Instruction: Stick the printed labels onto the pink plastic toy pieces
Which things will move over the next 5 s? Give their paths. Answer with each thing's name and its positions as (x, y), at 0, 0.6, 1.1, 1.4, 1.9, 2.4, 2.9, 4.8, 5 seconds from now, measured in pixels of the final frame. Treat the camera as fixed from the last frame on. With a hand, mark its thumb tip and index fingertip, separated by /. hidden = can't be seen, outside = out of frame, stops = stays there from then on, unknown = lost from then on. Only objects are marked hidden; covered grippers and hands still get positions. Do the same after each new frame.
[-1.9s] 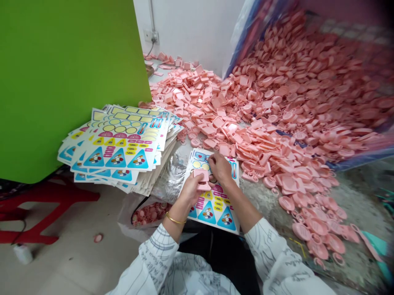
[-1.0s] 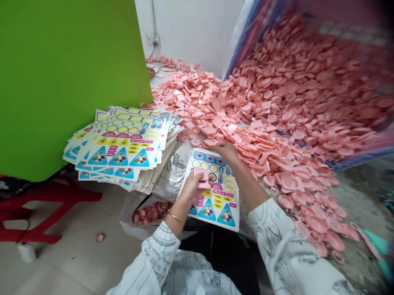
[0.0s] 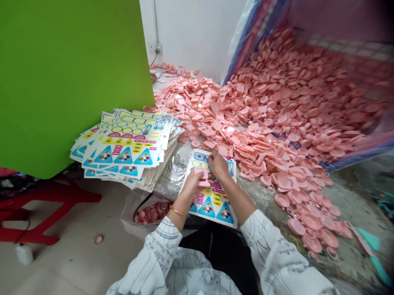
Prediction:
square pink plastic toy piece: (202, 177) (202, 177) (202, 177) (202, 177) (206, 187) (208, 195) (208, 195) hidden hidden
blue heart sticker: (199, 157) (199, 157) (201, 154) (207, 141) (214, 183) (209, 189) (209, 189) hidden hidden
small red craft blade: hidden hidden hidden hidden (233, 182) (228, 187) (227, 188) (312, 193) (303, 185)
left hand: (205, 174)/(204, 170) (206, 173)/(205, 170) (206, 173)/(204, 170) (207, 173)/(206, 170) (194, 171)/(209, 174) (195, 177)/(214, 182) (196, 179)/(214, 185) unknown
right hand: (210, 157)/(208, 158) (209, 156)/(207, 158) (203, 154)/(208, 158) (208, 141)/(213, 148) (220, 179)/(226, 186) (216, 185)/(220, 190) (215, 186)/(219, 191) (301, 190)/(299, 191) (288, 180)/(296, 173)

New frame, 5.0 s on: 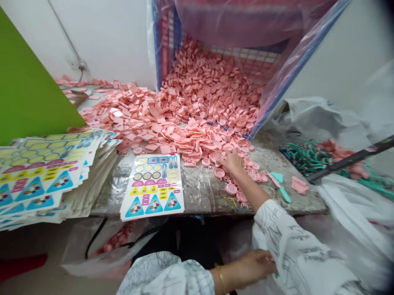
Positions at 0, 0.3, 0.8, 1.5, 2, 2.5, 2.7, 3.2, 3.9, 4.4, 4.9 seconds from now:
square pink plastic toy piece: hidden hidden (155, 179) (148, 179) (147, 180) (147, 179) (147, 183) (149, 186) (151, 188) (228, 235) hidden
blue heart sticker: (153, 161) (153, 161) (153, 161) (153, 161) (152, 163) (149, 151) (147, 173) (146, 180) (148, 182) (225, 225) hidden
small red craft blade: (227, 159) (221, 155) hidden hidden hidden hidden (165, 171) (166, 178) (165, 182) (225, 159) hidden
left hand: (274, 267)/(277, 262) (208, 222)/(213, 215) (156, 175)/(158, 172) (150, 176)/(150, 173) (150, 176)/(150, 173) (144, 172)/(150, 173) (134, 174)/(151, 174) (134, 176)/(151, 174) (146, 178)/(150, 179) (235, 227)/(233, 226) unknown
right hand: (218, 159)/(224, 152) (220, 157)/(222, 155) (161, 172)/(161, 177) (163, 162)/(163, 163) (158, 162)/(164, 165) (155, 150)/(164, 156) (153, 171)/(163, 176) (154, 178)/(163, 182) (155, 182)/(163, 184) (219, 160)/(222, 162) (218, 157)/(221, 155)

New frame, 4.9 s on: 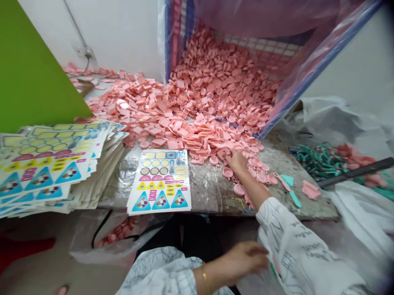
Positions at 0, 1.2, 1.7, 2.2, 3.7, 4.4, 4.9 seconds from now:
square pink plastic toy piece: (224, 154) (166, 169) (166, 168) (166, 169) (170, 190) (289, 267) hidden
blue heart sticker: (171, 155) (171, 155) (171, 157) (171, 143) (168, 184) (288, 260) hidden
small red craft blade: hidden hidden hidden hidden (186, 186) (243, 173) (228, 177)
right hand: (227, 155)/(231, 153) (181, 159)/(180, 159) (174, 157)/(182, 159) (179, 142)/(186, 150) (176, 182)/(185, 188) (236, 175)/(237, 175) (217, 179)/(219, 182)

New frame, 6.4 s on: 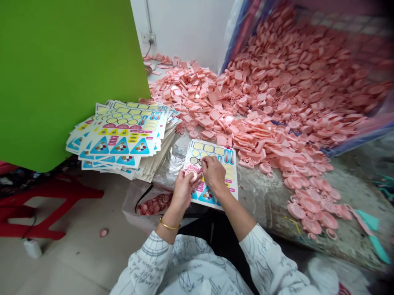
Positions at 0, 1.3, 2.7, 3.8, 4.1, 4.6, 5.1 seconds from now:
round pink plastic toy piece: (191, 174) (193, 175) (197, 190) hidden hidden hidden hidden
round cream sticker: (194, 161) (201, 149) (197, 190) hidden hidden hidden hidden
round pink plastic toy piece: hidden hidden hidden (270, 166) (268, 169) (230, 222) (199, 174)
small red craft blade: hidden hidden (215, 184) (280, 171) (271, 182) (246, 212) hidden
left hand: (196, 172)/(191, 172) (197, 172)/(194, 171) (191, 177)/(201, 181) unknown
right hand: (203, 161)/(202, 161) (205, 150)/(209, 156) (203, 186)/(210, 188) (266, 168)/(273, 168) (264, 172)/(271, 173) (240, 219)/(226, 207) (216, 163)/(214, 161)

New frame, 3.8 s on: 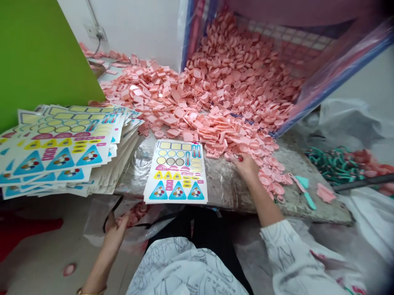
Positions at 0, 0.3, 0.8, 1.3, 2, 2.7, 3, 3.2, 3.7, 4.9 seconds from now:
round pink plastic toy piece: (231, 156) (230, 159) (194, 215) (164, 176) (164, 175) (164, 178) (167, 186) (168, 187) (168, 188) hidden
round cream sticker: (171, 161) (171, 161) (171, 161) (171, 161) (171, 161) (169, 167) (169, 183) (167, 186) (167, 188) hidden
small red craft blade: (239, 158) (231, 169) (208, 202) hidden hidden hidden (187, 171) (185, 174) (185, 176) hidden
right hand: (228, 158)/(234, 157) (227, 162)/(233, 162) (203, 210)/(190, 202) (182, 161)/(180, 160) (179, 162)/(178, 165) (173, 163)/(181, 163) (175, 178)/(183, 177) (173, 182)/(181, 180) (173, 182)/(181, 182) (294, 181)/(292, 177)

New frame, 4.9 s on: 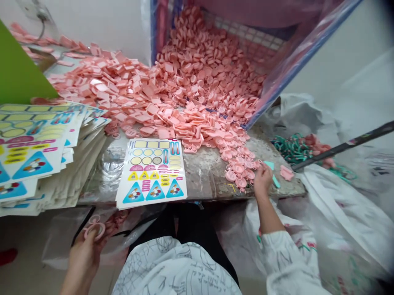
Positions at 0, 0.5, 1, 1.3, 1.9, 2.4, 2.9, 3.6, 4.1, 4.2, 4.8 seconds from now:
round pink plastic toy piece: hidden (209, 178) (197, 170) (203, 168) (163, 194) (145, 185) (150, 178) (150, 178) (152, 176) (151, 177) (150, 178)
right hand: (263, 167)/(262, 164) (224, 146)/(221, 143) (192, 175)/(196, 165) (194, 172)/(201, 165) (162, 196)/(158, 185) (169, 163)/(165, 160) (166, 162)/(164, 161) (161, 158)/(165, 160) (165, 162)/(166, 164) (163, 162)/(165, 164) (154, 159)/(164, 161)

